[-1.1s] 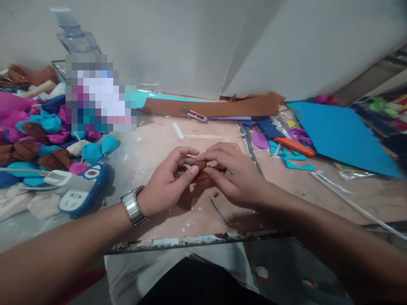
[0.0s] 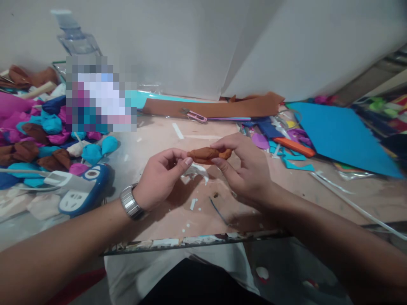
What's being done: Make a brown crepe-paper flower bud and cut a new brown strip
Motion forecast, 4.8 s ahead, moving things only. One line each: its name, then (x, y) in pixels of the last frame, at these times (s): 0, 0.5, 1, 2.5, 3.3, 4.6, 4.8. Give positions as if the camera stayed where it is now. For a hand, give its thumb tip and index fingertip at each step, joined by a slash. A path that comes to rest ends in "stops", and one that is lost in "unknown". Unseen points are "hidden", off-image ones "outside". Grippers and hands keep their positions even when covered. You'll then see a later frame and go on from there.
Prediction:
small brown crepe-paper piece: (203, 155) (203, 156) (205, 153) (199, 164) (200, 167) (204, 176) (203, 177)
left hand: (197, 158)/(190, 161) (198, 163)/(194, 159) (199, 164)/(191, 166) (189, 157)/(188, 163) (204, 174)/(204, 166) (202, 174)/(201, 165) (200, 169)/(199, 163)
right hand: (214, 158)/(212, 150) (213, 159)/(212, 152) (215, 157)/(214, 148) (212, 165)/(205, 159) (210, 166)/(201, 160) (205, 171)/(204, 168) (205, 171)/(204, 167)

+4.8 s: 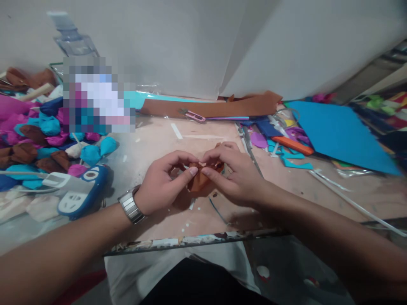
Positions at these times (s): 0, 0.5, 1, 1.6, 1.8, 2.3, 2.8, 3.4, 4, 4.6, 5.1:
small brown crepe-paper piece: (202, 177) (202, 177) (202, 173) (197, 172) (196, 172) (199, 170) (199, 169) (197, 172) (198, 175) (202, 173) (202, 171)
left hand: (198, 168)/(198, 163) (198, 170)/(201, 164) (199, 171)/(197, 152) (200, 183)/(203, 159) (199, 183)/(203, 160) (191, 181)/(202, 163) (200, 174)/(200, 160) (194, 167)/(197, 160) (197, 168)/(200, 167) stops
right hand: (203, 171)/(202, 167) (202, 171)/(204, 169) (202, 172)/(197, 167) (204, 172)/(204, 167) (204, 172)/(204, 166) (208, 164)/(209, 159) (200, 172)/(198, 168) (200, 177)/(196, 167) (202, 173)/(202, 170) (204, 172)/(204, 167) (202, 171)/(205, 168)

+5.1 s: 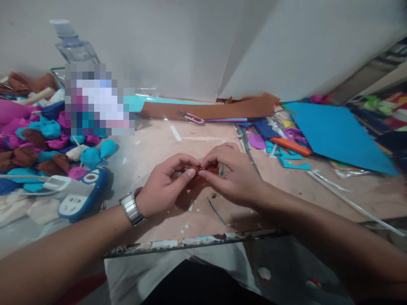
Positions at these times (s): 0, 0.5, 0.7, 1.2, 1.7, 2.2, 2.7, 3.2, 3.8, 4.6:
left hand: (196, 170)/(199, 166) (197, 171)/(199, 165) (196, 170)/(199, 166) (196, 168)/(197, 165) (198, 170)/(193, 160) (201, 181)/(202, 165) (196, 175)/(196, 158) (199, 175)/(203, 167) (193, 172)/(196, 163) (197, 176)/(199, 165)
right hand: (200, 173)/(204, 170) (199, 173)/(202, 171) (201, 171)/(203, 170) (199, 173)/(202, 169) (201, 172)/(197, 166) (201, 173)/(204, 167) (197, 176)/(200, 169) (195, 180)/(202, 169) (198, 174)/(205, 167) (201, 172)/(205, 171)

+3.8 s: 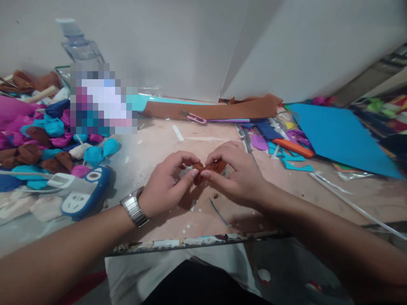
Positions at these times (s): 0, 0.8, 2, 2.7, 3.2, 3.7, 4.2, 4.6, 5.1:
left hand: (196, 172)/(199, 163) (200, 176)/(202, 165) (198, 173)/(203, 166) (202, 178)/(203, 161) (199, 174)/(203, 161) (197, 176)/(207, 158) (204, 180)/(203, 156) (204, 179)/(197, 154) (197, 178)/(199, 157)
right hand: (201, 174)/(207, 167) (203, 172)/(208, 171) (200, 177)/(207, 172) (203, 173)/(207, 171) (201, 173)/(206, 172) (199, 183)/(201, 167) (202, 175)/(200, 167) (204, 171)/(207, 162) (202, 172)/(206, 163)

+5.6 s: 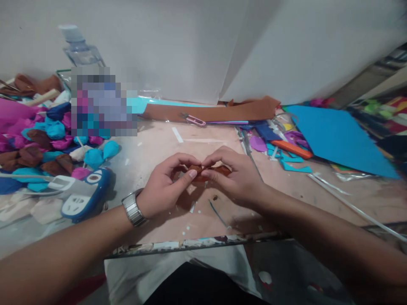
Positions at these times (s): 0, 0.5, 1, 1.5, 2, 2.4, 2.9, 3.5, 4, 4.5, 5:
small brown crepe-paper piece: (200, 174) (200, 175) (201, 178) (203, 181) (203, 166) (200, 166) (204, 161) (200, 165) (199, 166) (202, 164) (201, 174)
left hand: (199, 170)/(199, 164) (202, 174)/(199, 167) (198, 171)/(196, 158) (197, 169)/(196, 156) (193, 159)/(189, 166) (195, 160)/(189, 167) (182, 151)/(179, 157) (159, 132)/(148, 124) (159, 136)/(150, 130) (202, 166)/(199, 154) (199, 171)/(200, 166)
right hand: (201, 173)/(202, 169) (202, 173)/(207, 172) (201, 172)/(204, 168) (202, 176)/(195, 168) (209, 163)/(211, 154) (206, 167)/(209, 157) (210, 157)/(212, 148) (206, 163)/(206, 155) (205, 163)/(205, 156) (201, 168)/(197, 162) (200, 172)/(201, 164)

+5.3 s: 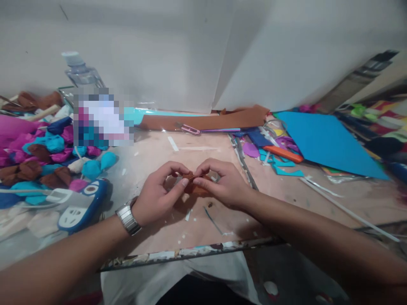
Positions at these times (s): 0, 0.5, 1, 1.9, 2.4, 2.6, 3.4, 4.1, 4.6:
small brown crepe-paper piece: (195, 185) (194, 186) (195, 189) (192, 186) (191, 179) (191, 178) (190, 169) (193, 176) (188, 181)
left hand: (188, 180)/(188, 174) (186, 179)/(188, 175) (187, 180)/(191, 176) (189, 184)/(193, 176) (183, 169)/(188, 167) (184, 169)/(185, 166) (186, 170)/(180, 167) (190, 182)/(189, 170) (190, 187)/(194, 173)
right hand: (193, 181)/(196, 179) (193, 181)/(194, 181) (194, 182)/(197, 181) (191, 184)/(197, 181) (189, 186)/(197, 183) (191, 182)/(197, 187) (198, 173)/(203, 179) (192, 182)/(192, 174) (192, 181)/(194, 180)

